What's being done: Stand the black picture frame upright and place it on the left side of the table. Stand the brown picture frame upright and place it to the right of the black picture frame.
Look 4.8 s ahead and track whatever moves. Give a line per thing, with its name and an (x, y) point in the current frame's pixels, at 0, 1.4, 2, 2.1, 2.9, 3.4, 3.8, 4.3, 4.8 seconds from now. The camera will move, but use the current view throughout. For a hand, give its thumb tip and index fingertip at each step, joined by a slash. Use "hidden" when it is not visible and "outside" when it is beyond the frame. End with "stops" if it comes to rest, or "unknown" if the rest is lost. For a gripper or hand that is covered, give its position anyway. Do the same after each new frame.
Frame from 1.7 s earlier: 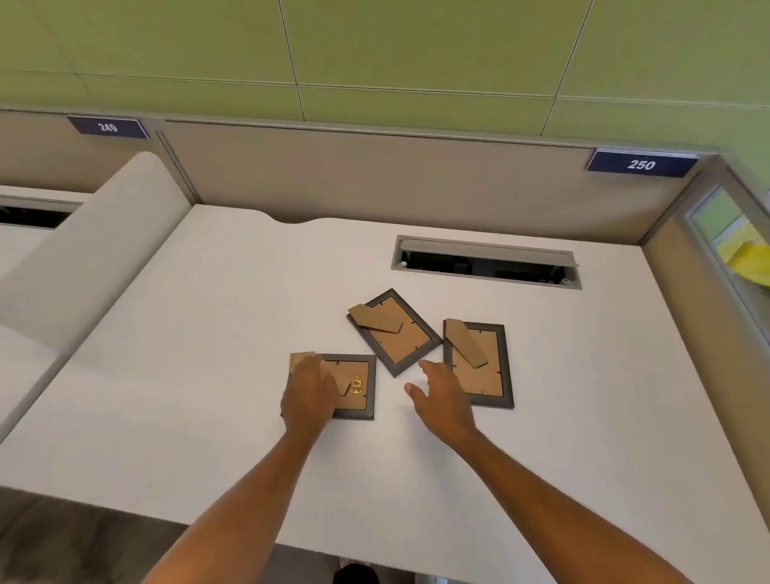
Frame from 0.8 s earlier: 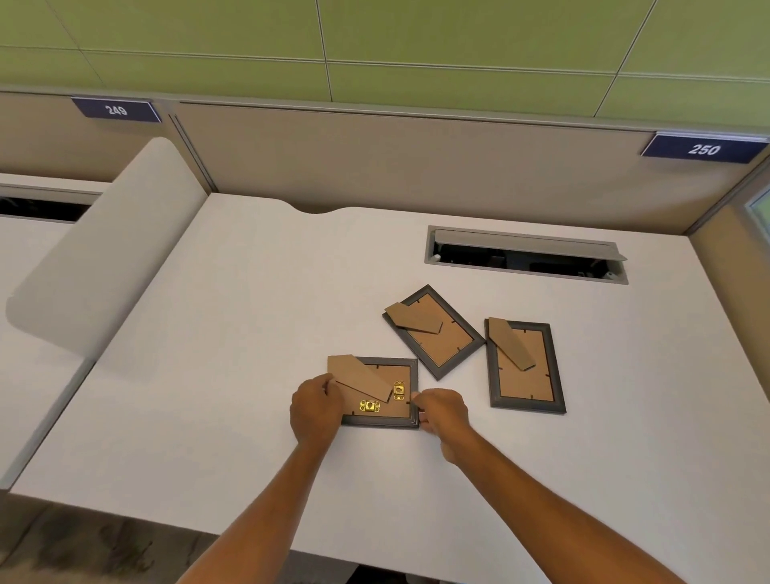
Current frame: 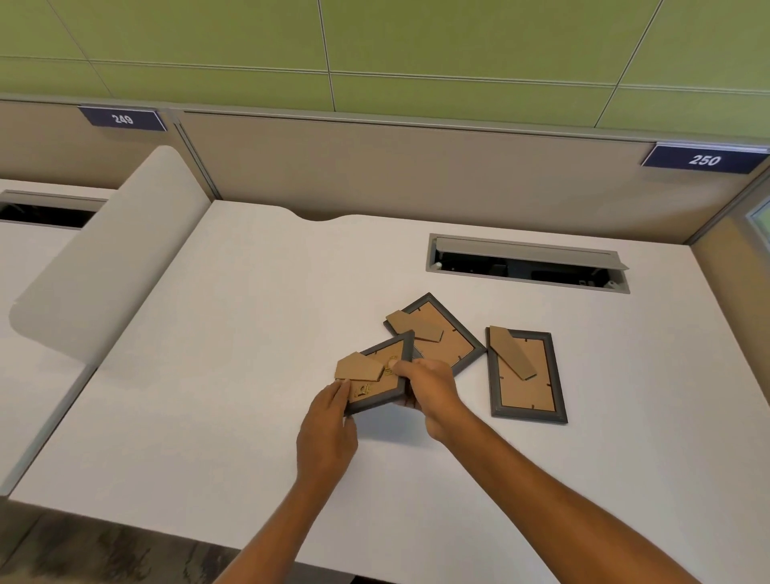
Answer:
black picture frame with flower print: (377, 373) (371, 376) (357, 363) (346, 352) (290, 306) (295, 309) stops
left hand: (348, 419)/(344, 385) (352, 390)/(353, 372) (315, 347)/(343, 350) (302, 336)/(334, 339) (248, 286)/(279, 292) (256, 297)/(281, 295) (257, 307)/(277, 306) (323, 358)/(317, 359) (419, 359)/(412, 360)
right hand: (393, 364)/(394, 371) (401, 337)/(389, 361) (381, 309)/(363, 333) (372, 297)/(354, 324) (322, 254)/(296, 278) (324, 260)/(301, 287) (329, 262)/(315, 294) (397, 280)/(392, 302) (447, 340)/(459, 333)

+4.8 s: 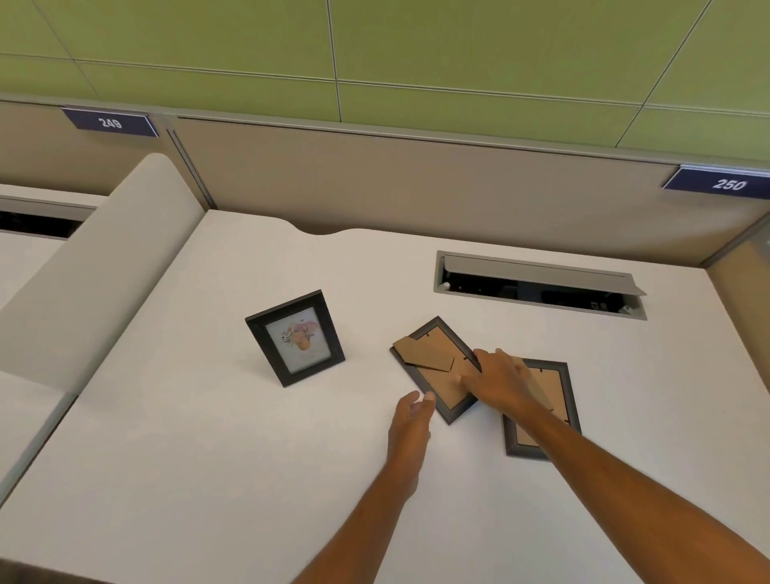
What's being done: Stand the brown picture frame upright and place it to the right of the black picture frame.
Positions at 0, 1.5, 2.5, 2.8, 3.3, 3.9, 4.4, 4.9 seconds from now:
brown picture frame with birthday print: (442, 367) (436, 347) (443, 396) (437, 395) (422, 387) (413, 353) (398, 320) (391, 310)
left hand: (431, 396)/(422, 394) (399, 370)/(403, 349) (388, 344)/(404, 362) (385, 369)/(408, 380) (372, 364)/(396, 368) (369, 350)/(386, 347) (361, 337)/(362, 328) (359, 330)/(353, 323)
right hand: (459, 373)/(471, 364) (469, 341)/(467, 344) (478, 341)/(471, 357) (472, 344)/(467, 359) (466, 331)/(438, 367) (442, 313)/(417, 331) (439, 279)/(398, 300) (425, 272)/(393, 287)

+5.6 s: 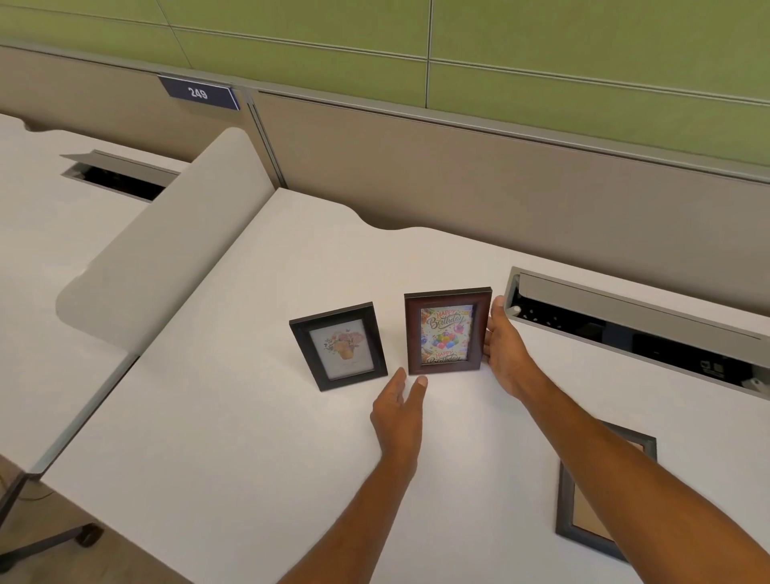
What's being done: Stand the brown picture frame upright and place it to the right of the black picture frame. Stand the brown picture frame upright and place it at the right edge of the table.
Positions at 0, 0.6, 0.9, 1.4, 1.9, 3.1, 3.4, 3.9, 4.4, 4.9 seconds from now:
brown picture frame with donut print: (608, 489) (608, 489) (608, 489) (608, 489) (608, 488) (637, 480) (639, 487) (624, 470) (614, 490) (570, 487)
left hand: (421, 379)/(399, 371) (460, 419)/(454, 408) (525, 458)/(516, 444) (586, 504)/(568, 479) (582, 510)/(569, 486) (587, 499)/(591, 446) (572, 483)/(616, 469) (594, 468)/(594, 454) (586, 468)/(588, 468) (540, 461)/(543, 463)
right hand: (500, 300)/(465, 312) (549, 371)/(527, 375) (626, 428)/(598, 428) (694, 520)/(685, 528) (671, 523)/(669, 533) (695, 512)/(681, 510) (697, 516)/(685, 514) (723, 505)/(700, 499) (672, 500)/(652, 496) (618, 489)/(604, 482)

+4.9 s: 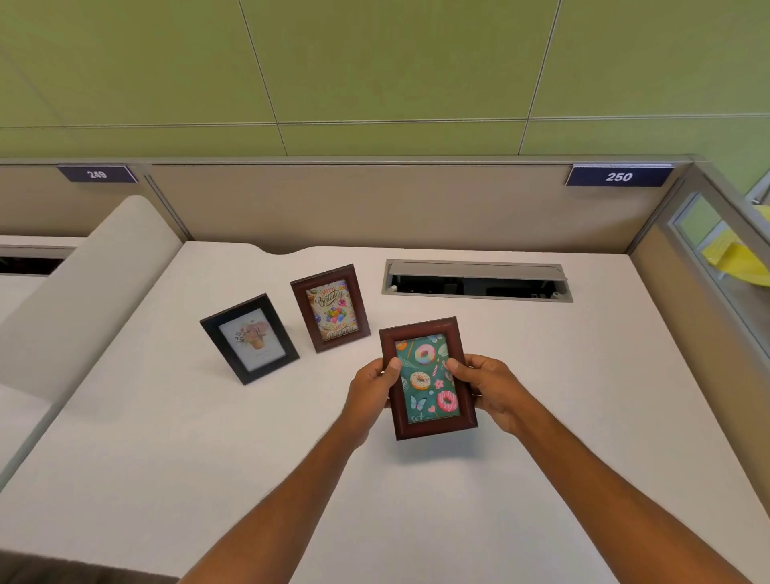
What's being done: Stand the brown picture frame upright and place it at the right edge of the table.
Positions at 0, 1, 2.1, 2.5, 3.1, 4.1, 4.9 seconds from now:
brown picture frame with donut print: (427, 378) (332, 367) (312, 373) (313, 374) (313, 374) (353, 367) (522, 335)
left hand: (394, 358)/(402, 364) (288, 343)/(314, 351) (261, 351)/(288, 360) (270, 406)/(279, 409) (265, 368)/(277, 375) (325, 333)/(337, 344) (496, 282)/(508, 306)
right hand: (448, 363)/(446, 366) (352, 336)/(346, 353) (354, 332)/(337, 360) (376, 344)/(356, 374) (359, 343)/(352, 362) (394, 324)/(378, 346) (582, 304)/(543, 311)

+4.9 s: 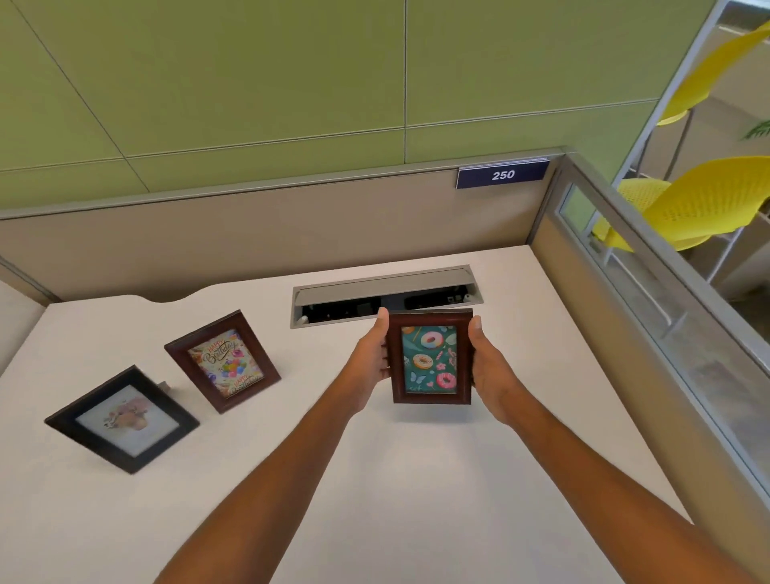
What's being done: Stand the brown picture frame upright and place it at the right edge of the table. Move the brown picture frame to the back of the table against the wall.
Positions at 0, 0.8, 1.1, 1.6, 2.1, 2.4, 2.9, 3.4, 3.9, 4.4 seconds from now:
brown picture frame with donut print: (430, 356) (514, 273) (515, 262) stops
left hand: (389, 310)/(410, 329) (500, 219)/(512, 245) (505, 208)/(514, 232) (507, 205)/(518, 228) (502, 208)/(508, 223) (483, 216)/(484, 227) (423, 262)/(435, 278) (296, 327)/(320, 341) (178, 385)/(197, 399) (170, 368)/(174, 368)
right hand: (475, 320)/(443, 331) (564, 230)/(531, 241) (561, 219)/(529, 231) (564, 222)/(533, 231) (569, 222)/(544, 233) (562, 236)/(547, 247) (484, 270)/(475, 279) (375, 307)/(374, 313) (261, 324)/(285, 330) (234, 301)/(249, 320)

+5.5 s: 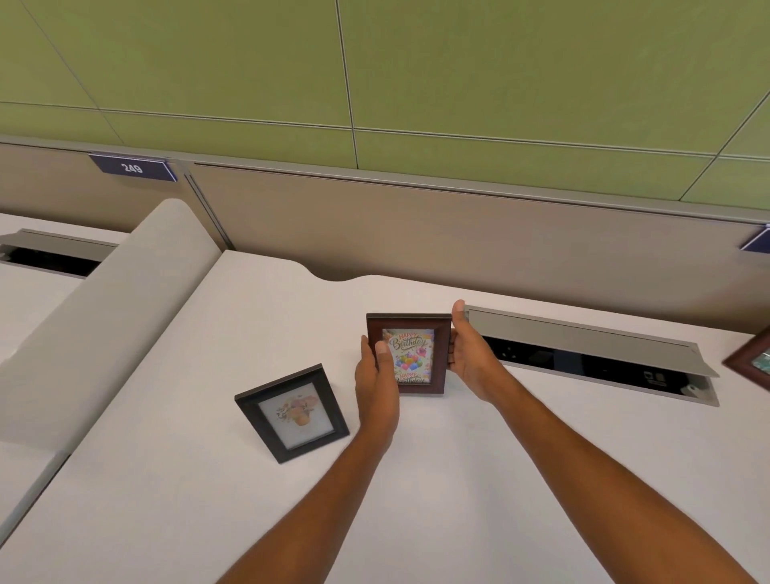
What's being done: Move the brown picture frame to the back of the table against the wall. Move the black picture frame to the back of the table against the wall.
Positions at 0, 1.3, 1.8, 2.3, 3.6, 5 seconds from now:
black picture frame with flower print: (295, 414) (295, 414) (295, 414) (295, 414) (295, 414) (260, 332)
brown picture frame with birthday print: (408, 354) (430, 292) stops
left hand: (380, 345)/(371, 336) (396, 268)/(418, 278) (401, 285)/(393, 289) (422, 344)/(418, 332) (214, 401)/(223, 396) (197, 309)/(236, 314)
right hand: (454, 303)/(424, 320) (475, 252)/(449, 272) (484, 257)/(458, 277) (497, 299)/(479, 310) (328, 358)/(327, 378) (280, 274)/(264, 305)

